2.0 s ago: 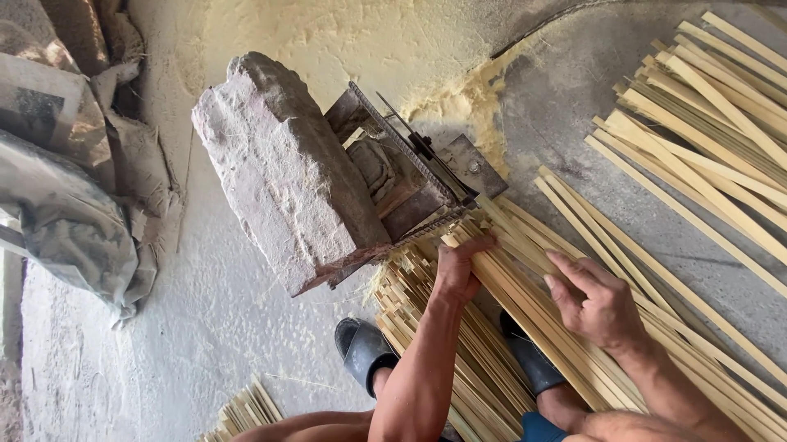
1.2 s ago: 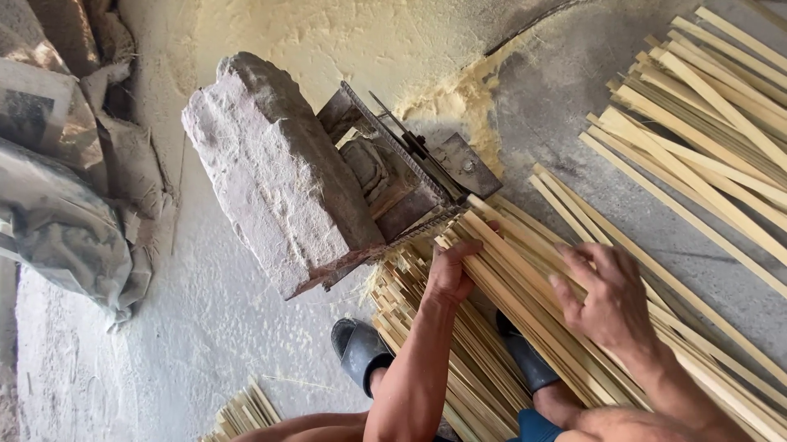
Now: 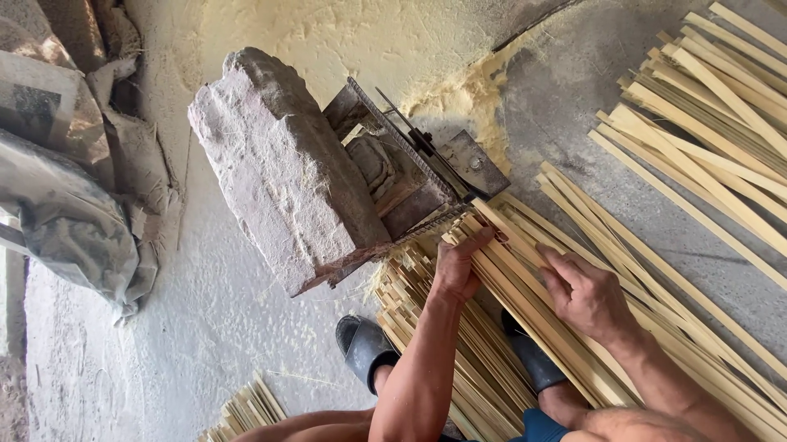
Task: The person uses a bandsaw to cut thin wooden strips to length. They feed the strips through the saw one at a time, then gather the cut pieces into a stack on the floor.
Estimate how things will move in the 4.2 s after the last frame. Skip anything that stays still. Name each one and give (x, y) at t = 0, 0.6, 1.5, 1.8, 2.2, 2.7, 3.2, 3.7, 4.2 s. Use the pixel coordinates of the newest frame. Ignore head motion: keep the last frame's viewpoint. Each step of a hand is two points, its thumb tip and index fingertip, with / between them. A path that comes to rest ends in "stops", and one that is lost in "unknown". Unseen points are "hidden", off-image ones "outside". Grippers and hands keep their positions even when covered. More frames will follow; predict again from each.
left hand: (488, 231)/(490, 223) (487, 231)/(490, 232) (493, 235)/(493, 226) (491, 239)/(492, 232) (490, 227)/(495, 225) (495, 226)/(498, 224) (492, 234)/(493, 229) (504, 241)/(505, 235) (498, 236)/(499, 231)
right hand: (543, 272)/(541, 251) (539, 258)/(534, 232) (550, 271)/(547, 251) (519, 247)/(516, 231) (557, 278)/(561, 259) (575, 290)/(565, 266) (524, 249)/(522, 227) (555, 281)/(558, 276) (559, 274)/(559, 256)

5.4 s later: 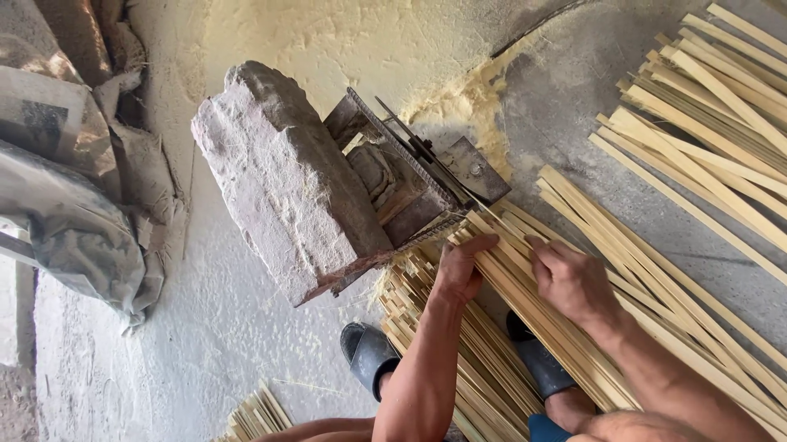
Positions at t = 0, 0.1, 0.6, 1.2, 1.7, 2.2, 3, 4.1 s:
right hand: (536, 256)/(532, 241) (525, 246)/(522, 234) (556, 278)/(558, 255) (548, 262)/(547, 246) (522, 244)/(519, 232) (549, 280)/(545, 253) (550, 289)/(550, 277) (517, 243)/(511, 218)

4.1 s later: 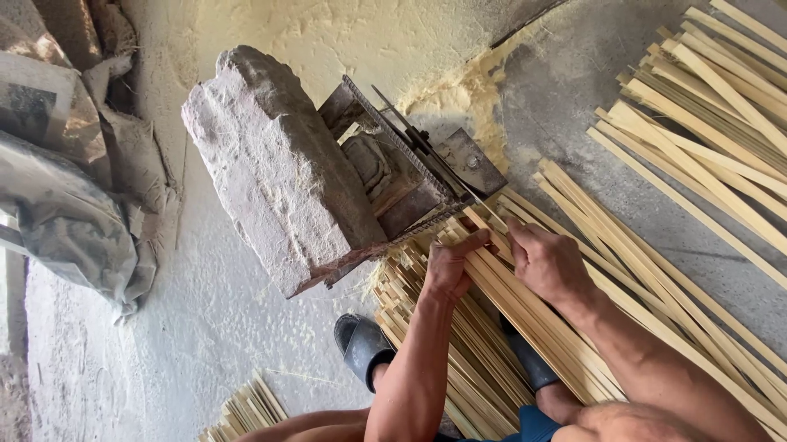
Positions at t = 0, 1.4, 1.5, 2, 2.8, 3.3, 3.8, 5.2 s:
right hand: (512, 239)/(507, 214) (552, 274)/(547, 250) (538, 263)/(533, 241) (547, 271)/(550, 250) (542, 271)/(547, 245) (514, 242)/(510, 224) (540, 272)/(538, 257) (525, 249)/(519, 236)

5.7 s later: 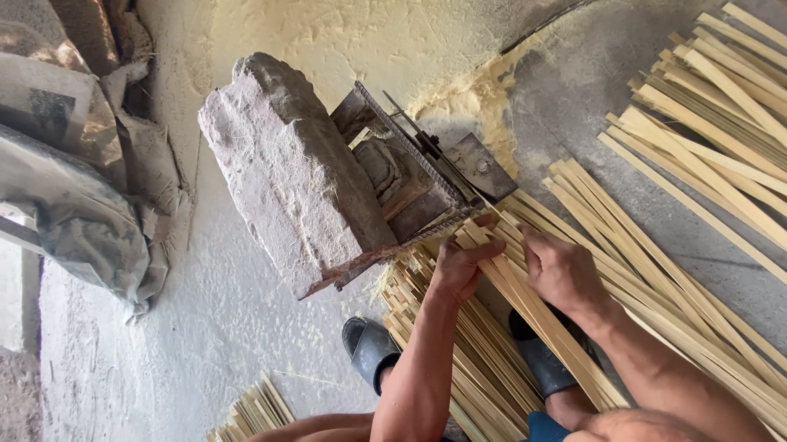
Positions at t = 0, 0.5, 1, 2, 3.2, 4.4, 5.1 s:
left hand: (500, 242)/(493, 221) (497, 238)/(496, 226) (492, 237)/(485, 228) (493, 238)/(488, 226) (492, 237)/(493, 225) (494, 239)/(489, 230) (503, 260)/(506, 238)
right hand: (527, 247)/(522, 231) (543, 289)/(543, 272) (518, 245)/(516, 229) (532, 252)/(527, 232) (551, 273)/(548, 254) (523, 248)/(521, 241) (524, 250)/(521, 233)

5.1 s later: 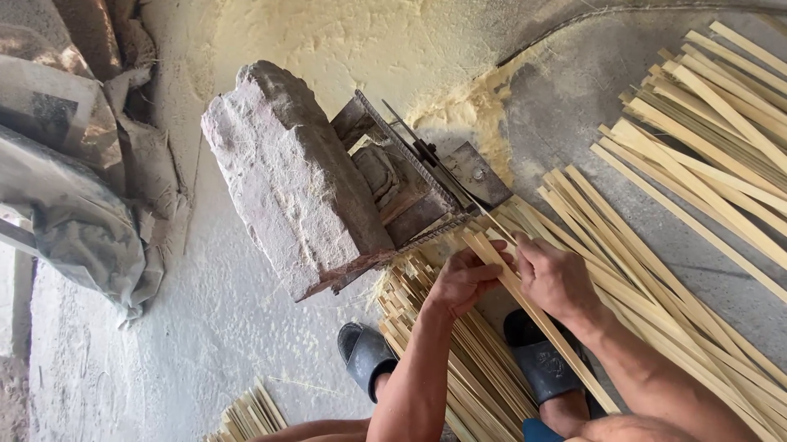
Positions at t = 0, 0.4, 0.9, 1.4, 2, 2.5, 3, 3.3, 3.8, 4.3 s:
handful of thin bamboo strips: (545, 324) (541, 321) (551, 323) (549, 323) (552, 306) (509, 237) hidden hidden hidden hidden
loose pile of cut bamboo strips: (652, 312) (652, 312) (652, 312) (652, 312) (652, 312) (652, 312) (725, 363) (783, 425) outside outside
left hand: (500, 263)/(502, 243) (495, 242)/(497, 232) (491, 241)/(491, 235) (490, 238)/(492, 229) (493, 237)/(501, 233) (498, 227)/(510, 220) (516, 274)/(513, 276) (556, 264)/(550, 267) (620, 246)/(597, 254) (714, 199)/(682, 182)
right hand: (520, 254)/(518, 237) (545, 293)/(551, 270) (524, 257)/(521, 245) (538, 275)/(533, 256) (553, 292)/(558, 269) (520, 258)/(520, 242) (619, 360)/(694, 293) (648, 373)/(675, 324) (684, 366)/(698, 325) outside

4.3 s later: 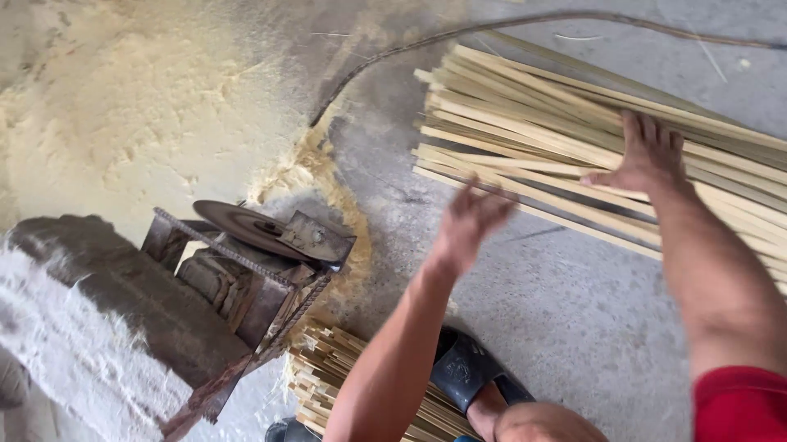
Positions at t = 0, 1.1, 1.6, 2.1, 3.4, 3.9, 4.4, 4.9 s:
loose pile of cut bamboo strips: (621, 141) (393, 240) stops
bundle of long bamboo strips: hidden hidden (429, 388) (457, 349) hidden hidden outside hidden
left hand: (490, 191)/(476, 178) (435, 400)/(437, 392) outside/(457, 429) outside outside/(450, 398) (448, 431)/(444, 392) (496, 361)/(462, 288) (691, 382)/(675, 297)

